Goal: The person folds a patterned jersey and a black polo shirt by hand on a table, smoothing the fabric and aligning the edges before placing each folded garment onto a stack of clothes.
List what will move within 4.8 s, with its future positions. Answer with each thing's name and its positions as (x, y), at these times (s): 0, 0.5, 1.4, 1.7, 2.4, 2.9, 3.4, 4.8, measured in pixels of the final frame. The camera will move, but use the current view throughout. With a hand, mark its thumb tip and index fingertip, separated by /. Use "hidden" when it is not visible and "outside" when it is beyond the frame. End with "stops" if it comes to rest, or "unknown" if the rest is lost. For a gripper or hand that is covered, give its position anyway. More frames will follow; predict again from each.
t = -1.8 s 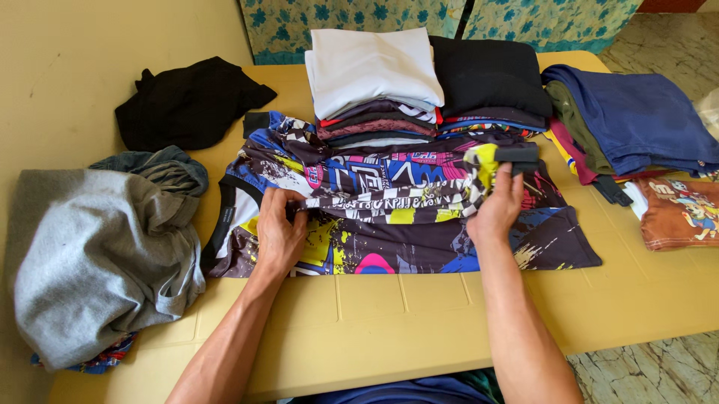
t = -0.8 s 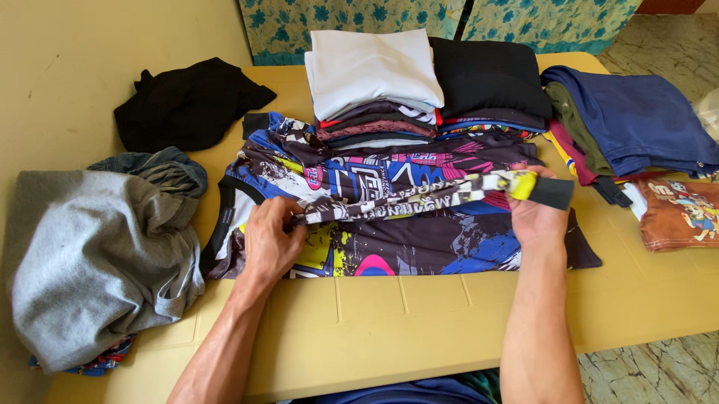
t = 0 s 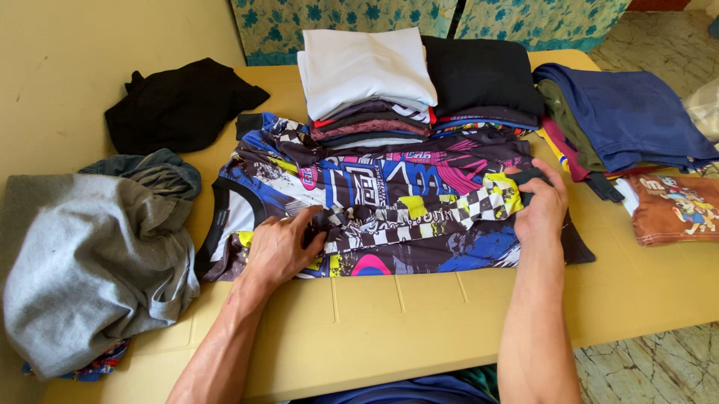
left hand: (321, 235)/(317, 213) (308, 226)/(304, 213) (298, 242)/(294, 241) (243, 265)/(252, 235) (220, 274)/(223, 267) (321, 230)/(308, 228) (310, 226)/(307, 214) (294, 233)/(296, 222)
right hand: (525, 185)/(534, 161) (540, 207)/(552, 186) (555, 212)/(570, 196) (539, 207)/(565, 189) (485, 207)/(491, 190) (469, 208)/(471, 199) (354, 221)/(351, 213) (351, 225)/(344, 213)

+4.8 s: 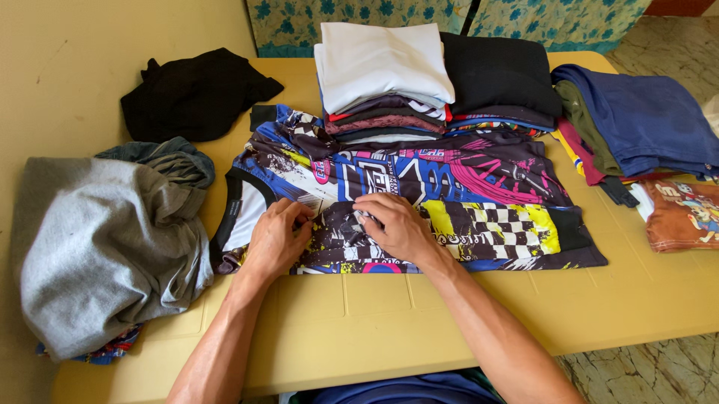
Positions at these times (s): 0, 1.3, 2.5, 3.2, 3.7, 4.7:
patterned long-sleeve jersey: (407, 206) (406, 207) (407, 244) stops
left hand: (306, 225)/(308, 214) (310, 225)/(293, 197) (300, 283)/(283, 240) (330, 215)/(313, 183) (330, 188)/(313, 160) (330, 168)/(338, 143)
right hand: (363, 220)/(356, 208) (508, 201)/(515, 184) (520, 254)/(528, 224) (505, 188)/(515, 168) (490, 169)/(500, 152) (511, 166)/(510, 156)

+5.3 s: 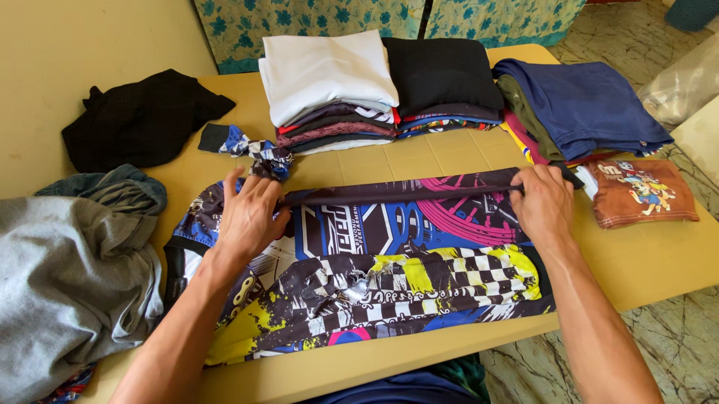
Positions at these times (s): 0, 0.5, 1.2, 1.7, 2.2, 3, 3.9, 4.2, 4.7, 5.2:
patterned long-sleeve jersey: (366, 263) (368, 271) (371, 271) (370, 270) (371, 269) (385, 261) (388, 257) (390, 256) (383, 257) (383, 258)
left hand: (286, 212)/(276, 198) (284, 266)/(282, 252) (327, 270)/(315, 229) (326, 269)/(313, 229) (327, 270)/(314, 230) (348, 256)/(334, 219) (234, 209)/(225, 182) (233, 210)/(230, 196) (211, 204)/(212, 201) (206, 210)/(199, 193)
right hand: (515, 193)/(516, 184) (538, 228)/(529, 222) (473, 224)/(489, 197) (472, 225)/(489, 199) (458, 211)/(477, 185) (492, 199)/(510, 181) (286, 194)/(299, 162) (294, 195)/(298, 181) (351, 202)/(325, 199) (326, 274)/(292, 266)

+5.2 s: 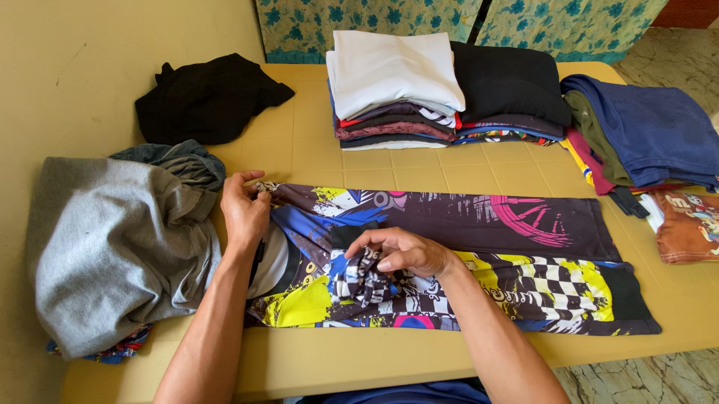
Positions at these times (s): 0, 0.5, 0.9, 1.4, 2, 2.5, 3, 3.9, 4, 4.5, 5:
left hand: (262, 193)/(258, 176) (256, 194)/(254, 173) (272, 201)/(272, 189) (283, 206)/(281, 191) (271, 204)/(279, 190) (269, 203)/(280, 190) (291, 217)/(293, 211) (286, 198)/(285, 193) (286, 198)/(285, 193) (285, 198)/(284, 193) (290, 202)/(290, 187)
right hand: (385, 268)/(346, 257) (381, 218)/(378, 210) (376, 223)/(382, 197) (369, 221)/(376, 195) (381, 220)/(376, 223) (471, 183)/(478, 168) (465, 177)/(469, 173) (539, 216)/(562, 187) (547, 211)/(549, 194) (543, 215)/(556, 188) (507, 209)/(512, 191)

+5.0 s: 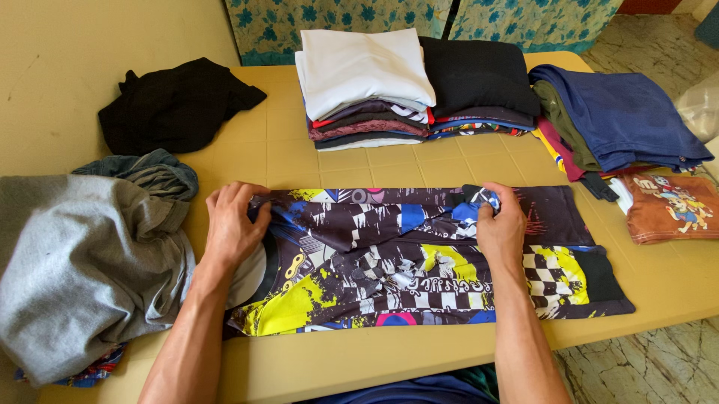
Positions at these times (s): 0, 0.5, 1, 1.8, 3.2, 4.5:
left hand: (266, 208)/(265, 192) (348, 245)/(339, 222) (338, 258)/(338, 247) (292, 215)/(290, 206) (291, 207)/(287, 189) (272, 198)/(271, 193)
right hand: (484, 202)/(488, 183) (480, 197)/(488, 194) (529, 201)/(533, 195) (505, 199)/(518, 192) (549, 209)/(556, 212) (548, 204)/(567, 189)

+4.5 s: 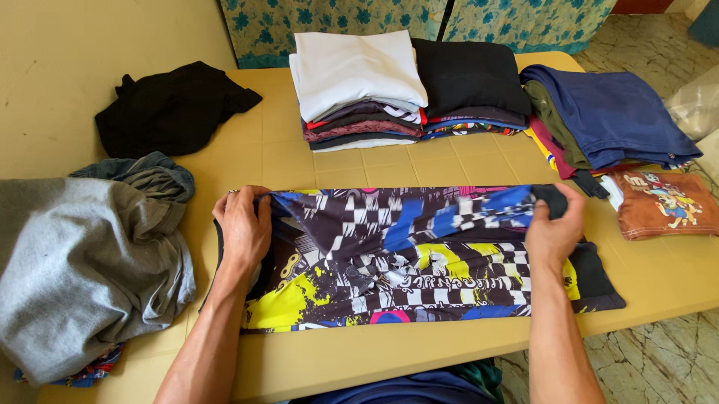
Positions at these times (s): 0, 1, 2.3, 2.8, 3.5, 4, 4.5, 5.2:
left hand: (266, 198)/(266, 193) (343, 263)/(339, 245) (257, 210)/(252, 199) (326, 248)/(314, 227) (279, 209)/(265, 188) (311, 220)/(297, 188) (321, 243)/(309, 209) (386, 248)/(377, 213)
right hand: (541, 201)/(559, 186) (539, 201)/(545, 192) (513, 206)/(515, 199) (505, 208)/(512, 198) (504, 209)/(524, 195) (496, 209)/(517, 193) (510, 207)/(537, 189) (530, 209)/(558, 191)

